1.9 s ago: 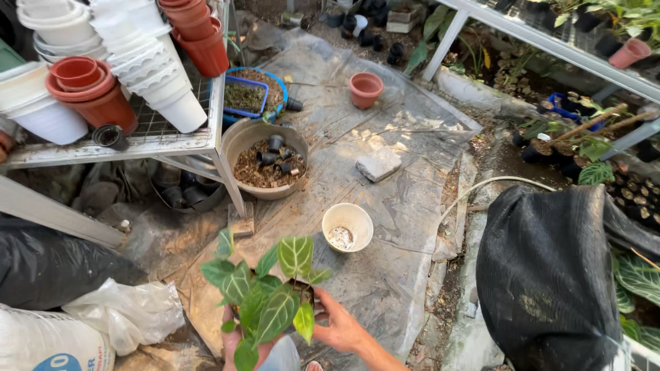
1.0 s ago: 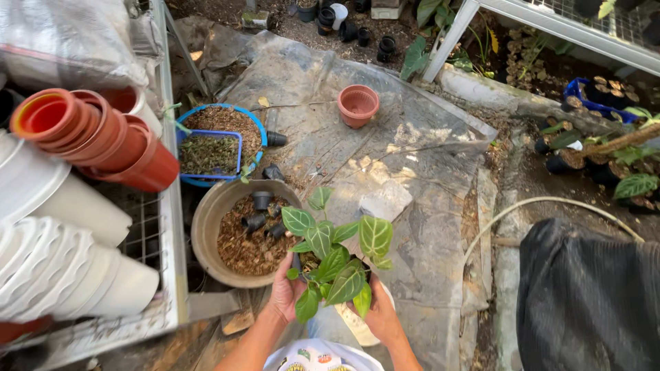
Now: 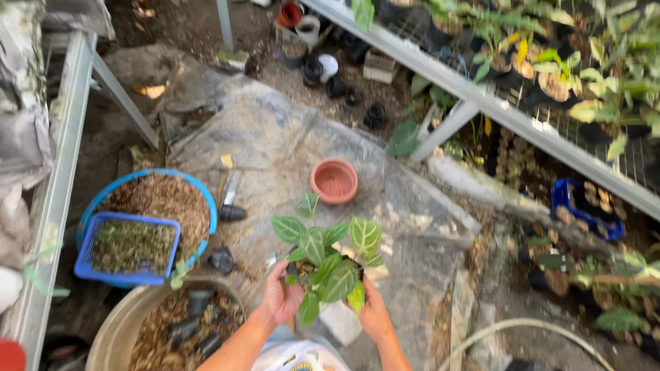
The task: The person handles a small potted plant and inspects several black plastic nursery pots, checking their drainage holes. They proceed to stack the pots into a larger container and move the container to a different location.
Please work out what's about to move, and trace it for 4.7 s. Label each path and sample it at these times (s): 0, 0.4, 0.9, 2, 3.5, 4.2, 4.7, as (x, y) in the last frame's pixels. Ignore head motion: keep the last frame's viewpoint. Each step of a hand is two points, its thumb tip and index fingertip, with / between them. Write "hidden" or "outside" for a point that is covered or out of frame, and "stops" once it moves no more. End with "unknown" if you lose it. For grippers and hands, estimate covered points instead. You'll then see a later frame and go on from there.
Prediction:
small potted plant with veined leaves: (325, 268) (296, 192) (271, 273) (273, 277) (255, 260) stops
black nursery pot with slotted drainage holes: (199, 302) (199, 302) (199, 302) (199, 302) (199, 302) (169, 230) (186, 239)
left hand: (287, 261)/(308, 254) (263, 192)/(282, 186) (233, 276)/(255, 260) (248, 281)/(253, 274) (226, 244)/(228, 248) (183, 260)/(158, 251) (193, 276)/(175, 273)
right hand: (350, 292)/(352, 271) (337, 205)/(327, 184) (310, 284)/(303, 259) (298, 269)/(296, 274) (297, 239)/(292, 233) (229, 262)/(222, 255) (194, 252)/(191, 258)

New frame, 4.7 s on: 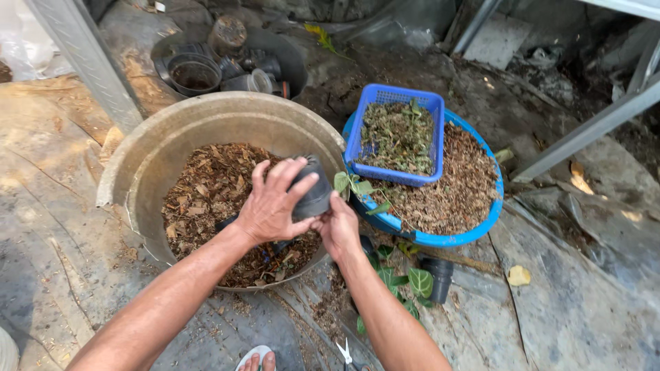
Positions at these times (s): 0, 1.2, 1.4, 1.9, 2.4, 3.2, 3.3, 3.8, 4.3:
black nursery pot with slotted drainage holes: (308, 190) (309, 188) (316, 189) (320, 176) (336, 175) (341, 175) (341, 175) (345, 176) (348, 177)
left hand: (308, 216)/(311, 173) (289, 152)/(303, 159) (295, 148)/(308, 156) (292, 133)/(301, 146) (306, 134)/(315, 141) (306, 130)/(314, 141) (306, 129)/(313, 141) (305, 130)/(324, 137) (307, 133)/(327, 137)
right hand: (335, 192)/(320, 196) (345, 184)/(325, 181) (353, 184)/(335, 178) (343, 195)/(376, 158) (353, 199)/(381, 157) (342, 227)/(391, 158) (342, 226)/(390, 159) (354, 217)/(398, 160) (360, 216)/(403, 161)

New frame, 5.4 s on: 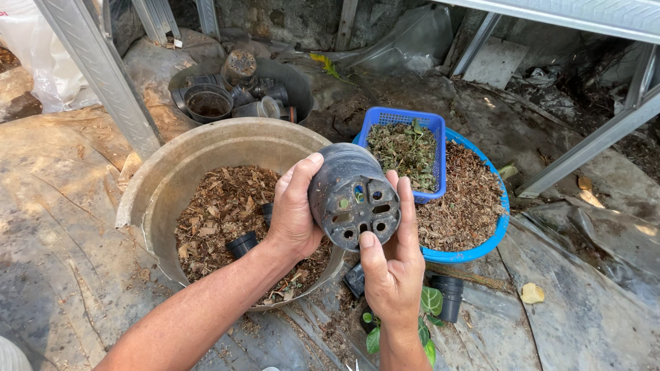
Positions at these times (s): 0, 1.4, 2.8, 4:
black nursery pot with slotted drainage holes: (353, 196) (386, 200) (552, 317) (617, 365)
left hand: (313, 156)/(337, 159) (372, 227)/(378, 207) (527, 328)/(541, 328) outside
right hand: (366, 233)/(405, 179) (401, 217)/(410, 201) outside outside

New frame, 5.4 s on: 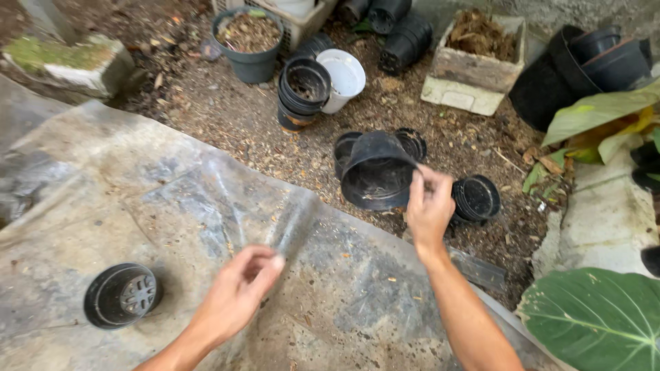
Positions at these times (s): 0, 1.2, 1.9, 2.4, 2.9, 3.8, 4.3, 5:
black nursery pot with round drainage holes: (379, 172) (284, 235) (281, 241) (283, 246) (283, 246) (278, 251) stops
left hand: (277, 260)/(276, 257) (222, 229)/(236, 203) (220, 237)/(229, 208) (222, 240)/(233, 212) (218, 240)/(231, 212) (213, 244)/(228, 218) stops
right hand: (415, 177)/(423, 175) (303, 283)/(317, 215) (298, 285)/(311, 217) (281, 329)/(330, 223) (284, 332)/(331, 229) (304, 308)/(310, 238) (315, 312)/(311, 237) (297, 324)/(314, 235)

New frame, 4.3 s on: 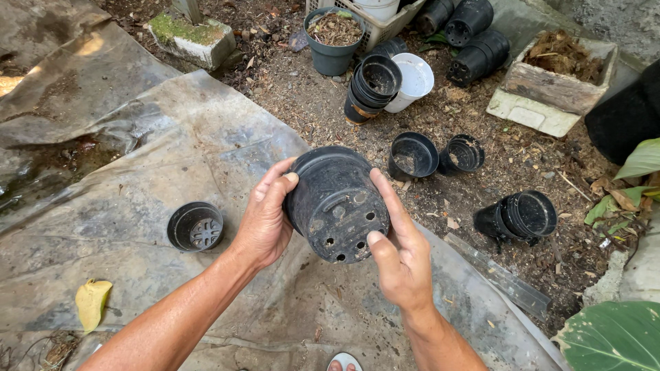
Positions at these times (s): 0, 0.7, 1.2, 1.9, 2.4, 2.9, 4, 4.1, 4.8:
black nursery pot with round drainage holes: (336, 204) (338, 205) (338, 206) (342, 210) (343, 208) (321, 197) (416, 159) stops
left hand: (293, 177)/(305, 160) (296, 176)/(308, 162) (296, 176)/(308, 162) (301, 169)/(314, 155) (305, 162)/(315, 148) (307, 189)/(303, 164) (320, 194)/(314, 168) (336, 178)/(323, 154) (359, 167)/(334, 146)
right hand: (372, 236)/(379, 177) (356, 242)/(381, 176) (359, 242)/(386, 180) (380, 233)/(390, 187) (374, 238)/(390, 185) (341, 225)/(350, 185) (457, 134)/(468, 134) (458, 120)/(467, 120) (469, 52)/(497, 64)

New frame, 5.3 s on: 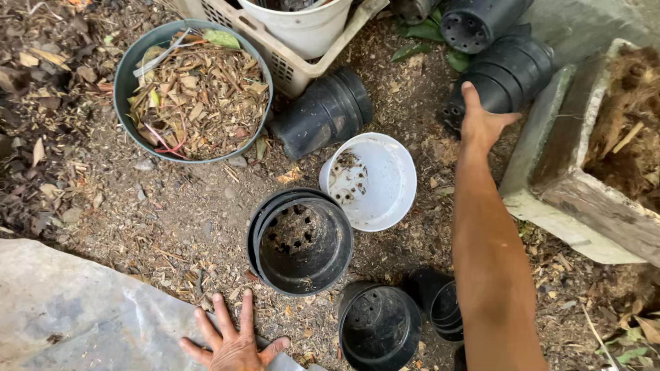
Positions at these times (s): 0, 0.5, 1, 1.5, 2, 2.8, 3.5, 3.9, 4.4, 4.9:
short stack of narrow black pots: (322, 113) (322, 113) (314, 116) (406, 89) (404, 107) (340, 107) stops
narrow black nursery pot: hidden hidden hidden hidden hidden (403, 52) (369, 71) stops
stack of wide black pots: (499, 82) (488, 102) (481, 112) (481, 112) (481, 112) (481, 112) (476, 105) (478, 114) (441, 109) (444, 123)
right hand: (466, 85)/(520, 113) (471, 113)/(532, 118) (327, 116)/(350, 83) (428, 105)/(434, 87) (436, 131)/(434, 113) (415, 90)/(421, 74) (447, 119)/(513, 125) (473, 134)/(494, 122) (411, 156)/(496, 119) (419, 169)/(498, 144)

